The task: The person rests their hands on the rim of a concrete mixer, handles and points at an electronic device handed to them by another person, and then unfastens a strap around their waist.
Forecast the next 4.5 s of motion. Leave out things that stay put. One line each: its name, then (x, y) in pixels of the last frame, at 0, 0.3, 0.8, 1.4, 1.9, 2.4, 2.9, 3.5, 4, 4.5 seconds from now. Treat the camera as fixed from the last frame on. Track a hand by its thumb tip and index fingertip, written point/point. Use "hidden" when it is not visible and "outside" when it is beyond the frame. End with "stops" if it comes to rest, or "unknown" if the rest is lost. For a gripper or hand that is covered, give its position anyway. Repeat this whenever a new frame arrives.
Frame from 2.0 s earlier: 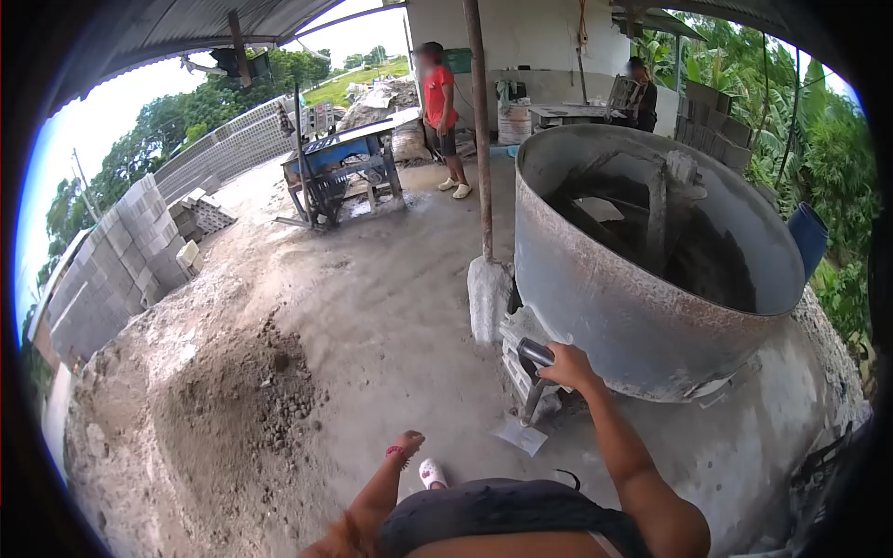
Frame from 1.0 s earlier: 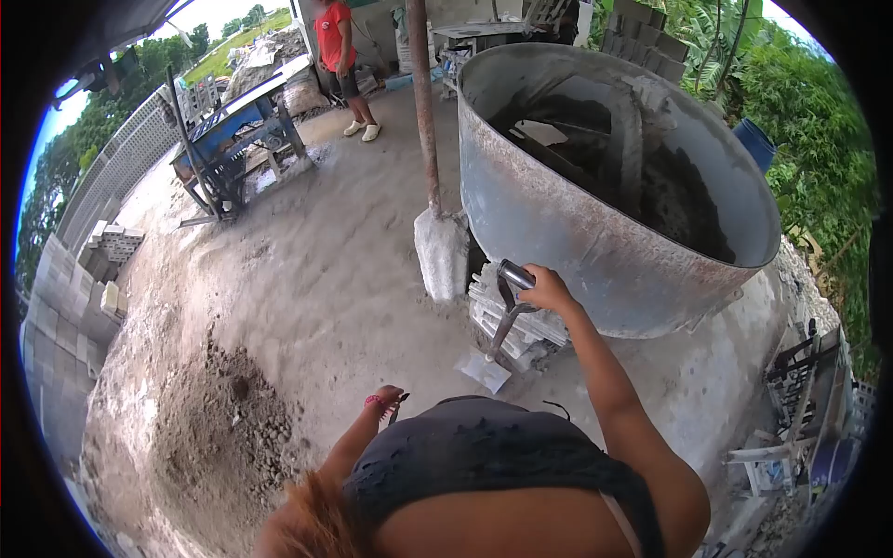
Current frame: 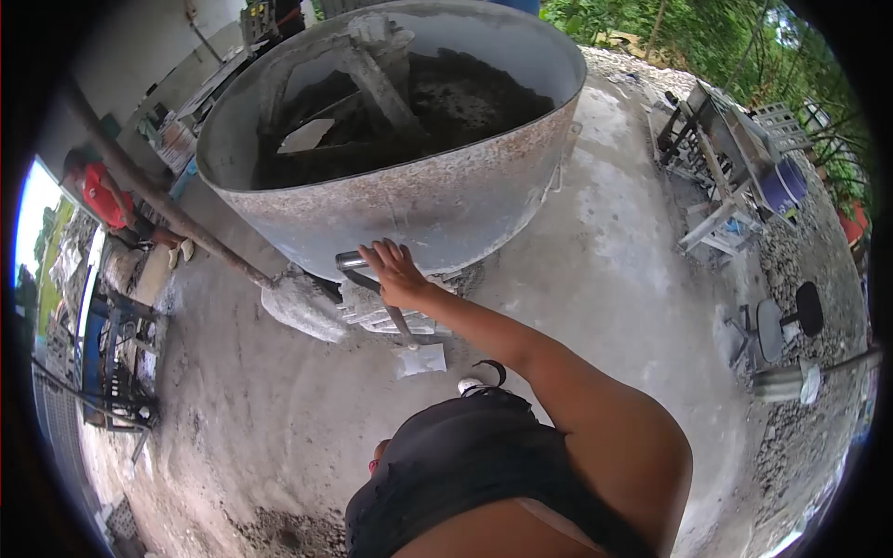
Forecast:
left hand: (406, 439)/(406, 437) (409, 440)/(410, 440) (408, 448)/(411, 450) (470, 395)/(469, 399) (407, 252)/(391, 247) (493, 123)/(493, 113) (501, 133)/(496, 124) (502, 137)/(496, 122) (507, 139)/(498, 123) (508, 131)/(496, 120)
right hand: (384, 282)/(363, 250) (414, 302)/(400, 266) (597, 442)/(600, 441) (591, 366)/(589, 364) (617, 350)/(616, 353) (607, 182)/(605, 173) (566, 99)/(560, 96) stops

